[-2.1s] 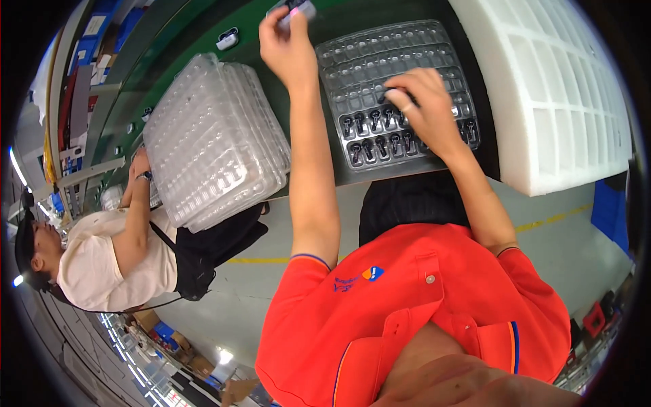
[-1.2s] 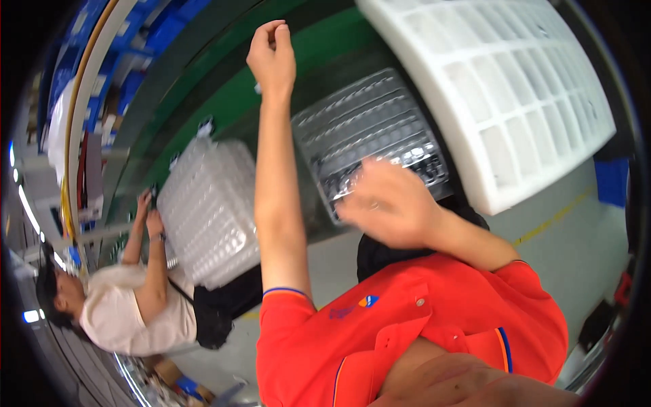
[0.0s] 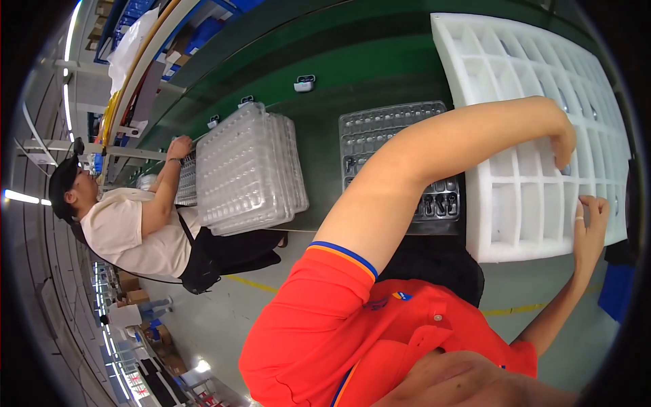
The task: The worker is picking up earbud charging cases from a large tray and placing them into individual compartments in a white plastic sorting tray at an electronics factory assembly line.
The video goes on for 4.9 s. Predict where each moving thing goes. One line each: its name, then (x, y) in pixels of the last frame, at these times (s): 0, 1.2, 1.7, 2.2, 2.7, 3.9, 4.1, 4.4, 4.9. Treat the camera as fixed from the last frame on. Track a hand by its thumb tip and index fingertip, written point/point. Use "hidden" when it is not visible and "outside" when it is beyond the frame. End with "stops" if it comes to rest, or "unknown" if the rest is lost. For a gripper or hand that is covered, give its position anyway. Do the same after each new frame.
gray earbud charging case: hidden (397, 183) (349, 168) (351, 65) (260, 99) stops
gray earbud charging case: hidden hidden hidden hidden hidden (572, 206) (587, 210) (530, 222) (407, 203)
dark blue earbud: hidden (418, 198) (381, 172) (362, 161) (362, 158) hidden hidden hidden hidden
left hand: (556, 167)/(558, 160) (413, 207)/(409, 151) (370, 179)/(375, 160) (359, 62)/(353, 53) (345, 82)/(341, 75) (569, 175)/(574, 162) (573, 156)/(569, 156) (527, 189)/(540, 195) (395, 224)/(403, 171)
right hand: (584, 207)/(585, 200) (436, 213)/(448, 188) (392, 183)/(395, 172) (375, 161)/(368, 155) (369, 168)/(359, 157) (567, 218)/(572, 212) (582, 222)/(588, 210) (527, 246)/(542, 207) (435, 198)/(454, 163)

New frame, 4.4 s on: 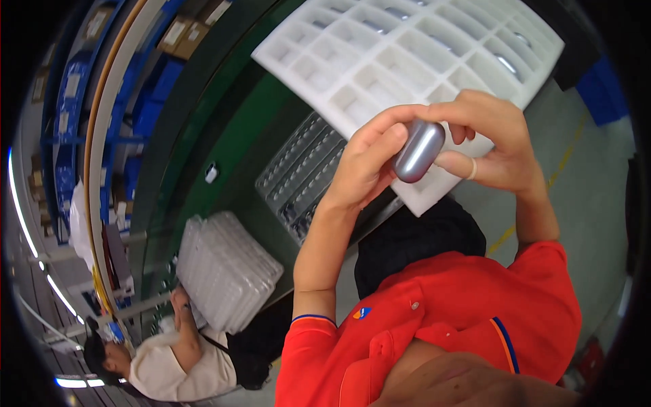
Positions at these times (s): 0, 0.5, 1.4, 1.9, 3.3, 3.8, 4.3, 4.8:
gray earbud charging case: (418, 151) (388, 198) (275, 130) (262, 106) (215, 167) stops
gray earbud charging case: hidden hidden hidden hidden (501, 66) (510, 64) (410, 165) (352, 178)
dark blue earbud: hidden (335, 228) (304, 186) (299, 199) hidden hidden hidden (300, 198)
left hand: (396, 126)/(426, 114) (324, 242)/(303, 198) (251, 155)/(241, 153) (242, 130)/(236, 129) (446, 132)/(453, 111) (443, 123)/(444, 104) (397, 97)/(443, 98) (394, 190)/(343, 132)
right hand: (448, 168)/(425, 126) (330, 202)/(320, 165) (307, 184)/(303, 176) (305, 196)/(296, 189) (512, 73)/(509, 71) (515, 76)/(498, 62) (441, 148)/(418, 152) (386, 149)/(373, 133)

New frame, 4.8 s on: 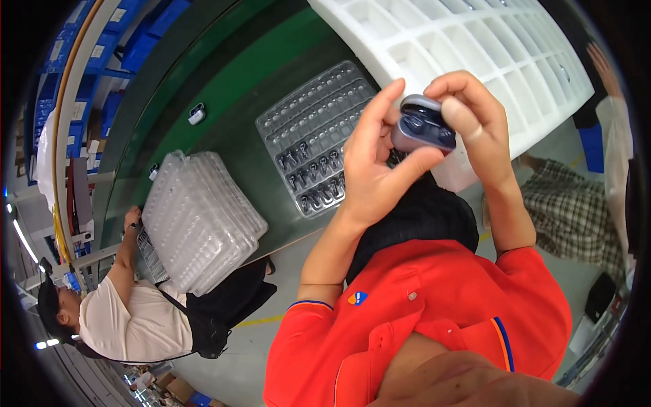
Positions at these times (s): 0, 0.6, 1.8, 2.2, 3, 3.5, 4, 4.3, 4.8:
gray earbud charging case: (423, 126) (361, 172) (231, 73) (244, 58) stops
gray earbud charging case: hidden hidden hidden (565, 71) (584, 74) (440, 112) (395, 124) (386, 147) (322, 182)
dark blue earbud: (446, 135) (388, 162) hidden hidden hidden (311, 144) stops
dark blue earbud: hidden hidden hidden hidden hidden hidden (418, 137) (375, 147) (327, 160)
left hand: (440, 157)/(399, 82) (386, 181)/(363, 145) (222, 79)/(203, 78) (480, 110)/(489, 84) (470, 88)/(465, 60) (425, 115)/(428, 80) (402, 152)/(390, 112) (402, 174)/(397, 136) (326, 195)/(316, 164)
right hand: (441, 113)/(428, 94) (391, 166)/(394, 148) (347, 227)/(332, 226) (557, 73)/(558, 67) (571, 76)/(566, 68) (440, 139)/(437, 79) (430, 139)/(435, 112) (395, 170)/(403, 148) (334, 164)/(336, 156)

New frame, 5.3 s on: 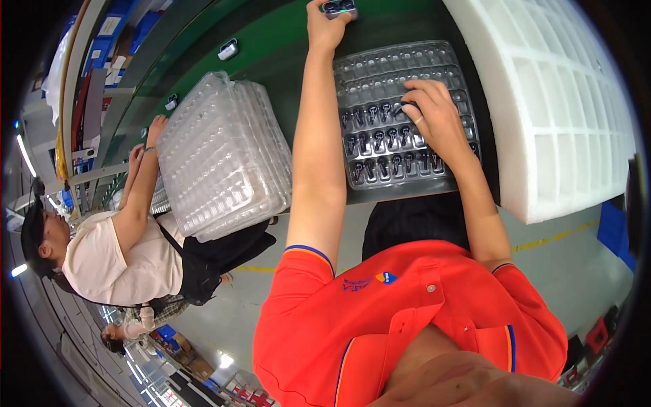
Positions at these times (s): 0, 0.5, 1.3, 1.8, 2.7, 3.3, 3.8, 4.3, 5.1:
gray earbud charging case: (339, 8) (328, 6) hidden hidden (235, 56) stops
gray earbud charging case: hidden hidden hidden hidden (580, 71) (469, 139) (423, 172) (378, 117) (288, 22)
left hand: (344, 14)/(325, 1) (332, 12)/outside (527, 3)/outside (533, 13)/(529, 8) (567, 54)/(560, 50) (494, 157)/(488, 114) (425, 203)/(437, 167) (384, 124)/(374, 90) (299, 19)/(287, 15)
right hand: (407, 107)/(410, 99) (409, 111)/(405, 95) (570, 56)/(568, 46) (557, 61)/(557, 65) (590, 99)/(593, 80) (515, 159)/(529, 102) (424, 202)/(439, 182) (439, 109)/(439, 101) (558, 183)/(565, 170)

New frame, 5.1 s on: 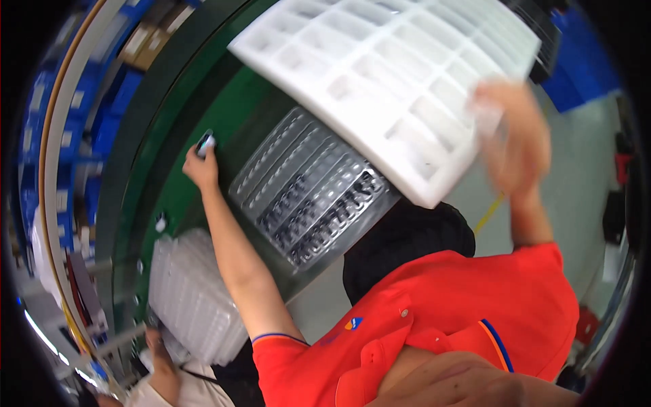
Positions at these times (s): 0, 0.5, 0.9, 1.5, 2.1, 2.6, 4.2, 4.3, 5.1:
gray earbud charging case: (205, 144) (197, 160) stops
gray earbud charging case: hidden hidden (520, 44) (352, 205) (316, 246) (213, 166) (205, 148) stops
dark blue earbud: hidden hidden hidden hidden hidden (326, 188) (316, 198) hidden hidden
left hand: (206, 146)/(196, 146) (453, 124)/(458, 101) (440, 104)/(438, 87) (373, 213)/(333, 159) (344, 253)/(329, 229) (227, 145)/(210, 143) (443, 116)/(439, 99) (458, 116)/(455, 96) (423, 115)/(433, 99)
right hand: (462, 140)/(459, 124) (500, 55)/(493, 47) (510, 53)/(501, 34) (382, 191)/(368, 151) (335, 261)/(332, 240) (330, 190)/(323, 183) unknown

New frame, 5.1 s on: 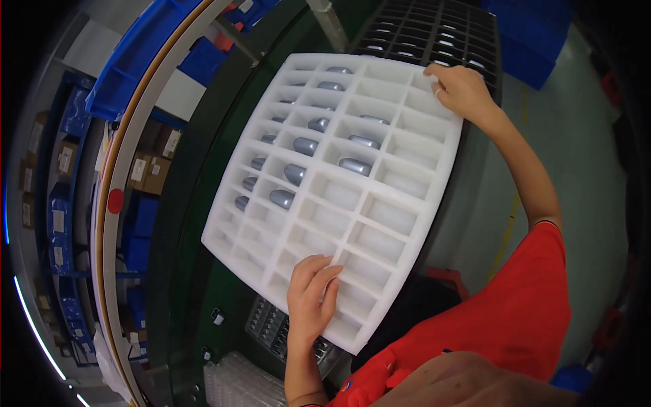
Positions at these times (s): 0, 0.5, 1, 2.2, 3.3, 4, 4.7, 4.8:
gray earbud charging case: (355, 166) (351, 163) (360, 151) (273, 347) (269, 363) (246, 365) (221, 276) (217, 280)
dark blue earbud: hidden hidden hidden (298, 342) (272, 350) (259, 346) hidden hidden
left hand: (334, 281)/(337, 268) (343, 277)/(349, 258) (337, 266)/(333, 249) (291, 355)/(261, 314) (303, 362)/(249, 344) (261, 368)/(225, 357) (222, 278)/(216, 275) (224, 281)/(209, 281)
right hand: (439, 81)/(431, 73) (365, 163)/(364, 155) (378, 153)/(378, 146) (282, 328)/(263, 295) (276, 358)/(273, 342) (259, 354)/(262, 341) (297, 304)/(296, 302) (294, 305)/(293, 304)

